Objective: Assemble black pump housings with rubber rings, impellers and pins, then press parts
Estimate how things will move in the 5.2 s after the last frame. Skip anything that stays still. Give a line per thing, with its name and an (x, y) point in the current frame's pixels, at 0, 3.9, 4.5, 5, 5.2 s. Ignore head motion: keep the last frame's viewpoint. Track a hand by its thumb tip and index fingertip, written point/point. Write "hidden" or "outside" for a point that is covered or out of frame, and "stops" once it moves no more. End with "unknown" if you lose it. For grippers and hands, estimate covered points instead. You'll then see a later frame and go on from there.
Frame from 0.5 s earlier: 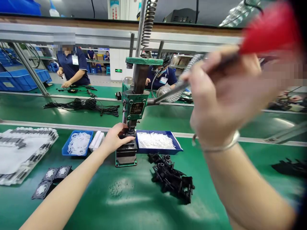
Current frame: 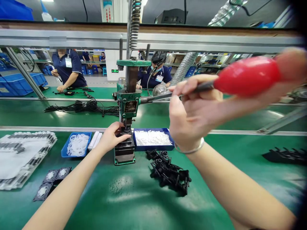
press lever with red knob: (209, 86) (149, 87) (149, 87) hidden hidden
black housing with white impeller: (63, 174) (73, 165) (104, 192) (120, 198) (116, 198)
black pump cover with nozzle: hidden (150, 176) (135, 181) (134, 181) (122, 199)
left hand: (130, 136)/(125, 128) (76, 163)/(77, 142) (108, 200)/(110, 176) (125, 210)/(121, 183) (124, 210)/(122, 183)
right hand: (164, 93)/(224, 47) (152, 184)/(147, 180) (131, 182)/(133, 180) (131, 186)/(133, 183) (122, 204)/(121, 197)

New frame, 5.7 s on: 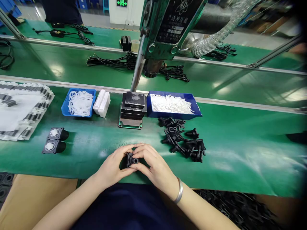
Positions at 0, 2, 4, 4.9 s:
black housing with white impeller: (130, 162) (132, 95) (253, 131) (253, 131)
black housing with white impeller: (53, 147) (53, 147) hidden (132, 155)
black pump cover with nozzle: (133, 160) (136, 91) (267, 130) (267, 130)
black pump cover with nozzle: hidden hidden (171, 134) (141, 151)
left hand: (135, 168)/(134, 147) (145, 94)/(139, 83) unknown

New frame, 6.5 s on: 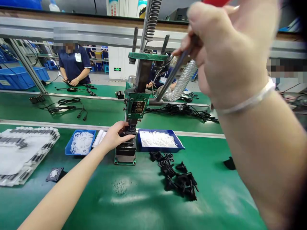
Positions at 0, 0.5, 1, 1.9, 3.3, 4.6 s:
black housing with white impeller: (126, 134) (126, 134) (127, 145) (232, 161) hidden hidden
black housing with white impeller: (56, 175) (56, 175) (56, 175) hidden (58, 175) (128, 195)
black pump cover with nozzle: (130, 130) (130, 131) (134, 142) (243, 160) hidden hidden
black pump cover with nozzle: hidden hidden hidden hidden (188, 156) (133, 191)
left hand: (133, 136)/(130, 128) (133, 136)/(129, 128) (137, 146)/(135, 137) (157, 183)/(163, 176) (60, 179)/(64, 164) (134, 200)/(131, 180)

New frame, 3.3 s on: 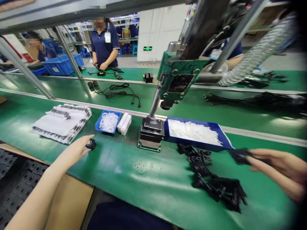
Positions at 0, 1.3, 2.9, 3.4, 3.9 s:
press lever with red knob: (237, 35) hidden outside hidden hidden
black housing with white impeller: (90, 144) (150, 170) (157, 114) (158, 114) (160, 114)
black pump cover with nozzle: (241, 156) (154, 174) (160, 113) stops
left hand: (91, 147)/(94, 136) (153, 182)/(152, 164) (163, 121)/(159, 112) stops
right hand: (235, 161)/(232, 151) (152, 178)/(153, 173) unknown

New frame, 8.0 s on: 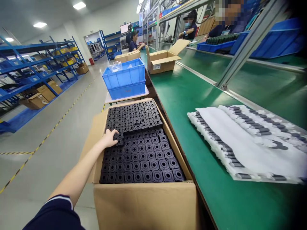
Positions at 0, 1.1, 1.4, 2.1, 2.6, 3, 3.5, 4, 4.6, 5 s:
bunch of six black housings: (115, 137) (103, 136) (164, 190) hidden hidden hidden hidden hidden hidden hidden
left hand: (117, 137)/(116, 133) (105, 136)/(110, 131) (167, 197)/(175, 173) unknown

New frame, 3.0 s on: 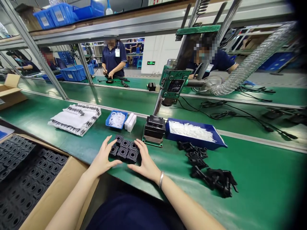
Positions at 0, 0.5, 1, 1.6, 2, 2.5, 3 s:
bunch of six black housings: (125, 149) (118, 148) (123, 148) (130, 148) (135, 150) (146, 151) (148, 150)
left hand: (121, 160)/(117, 140) (117, 160)/(120, 135) (119, 157)/(120, 135) (125, 164)/(125, 137) (136, 161)/(134, 139) (143, 163)/(145, 136) (145, 161)/(143, 135)
right hand: (128, 166)/(134, 142) (118, 156)/(122, 142) (128, 153)/(135, 142) (132, 158)/(138, 136) (136, 163)/(134, 139) (147, 166)/(151, 139) (149, 167)/(153, 139)

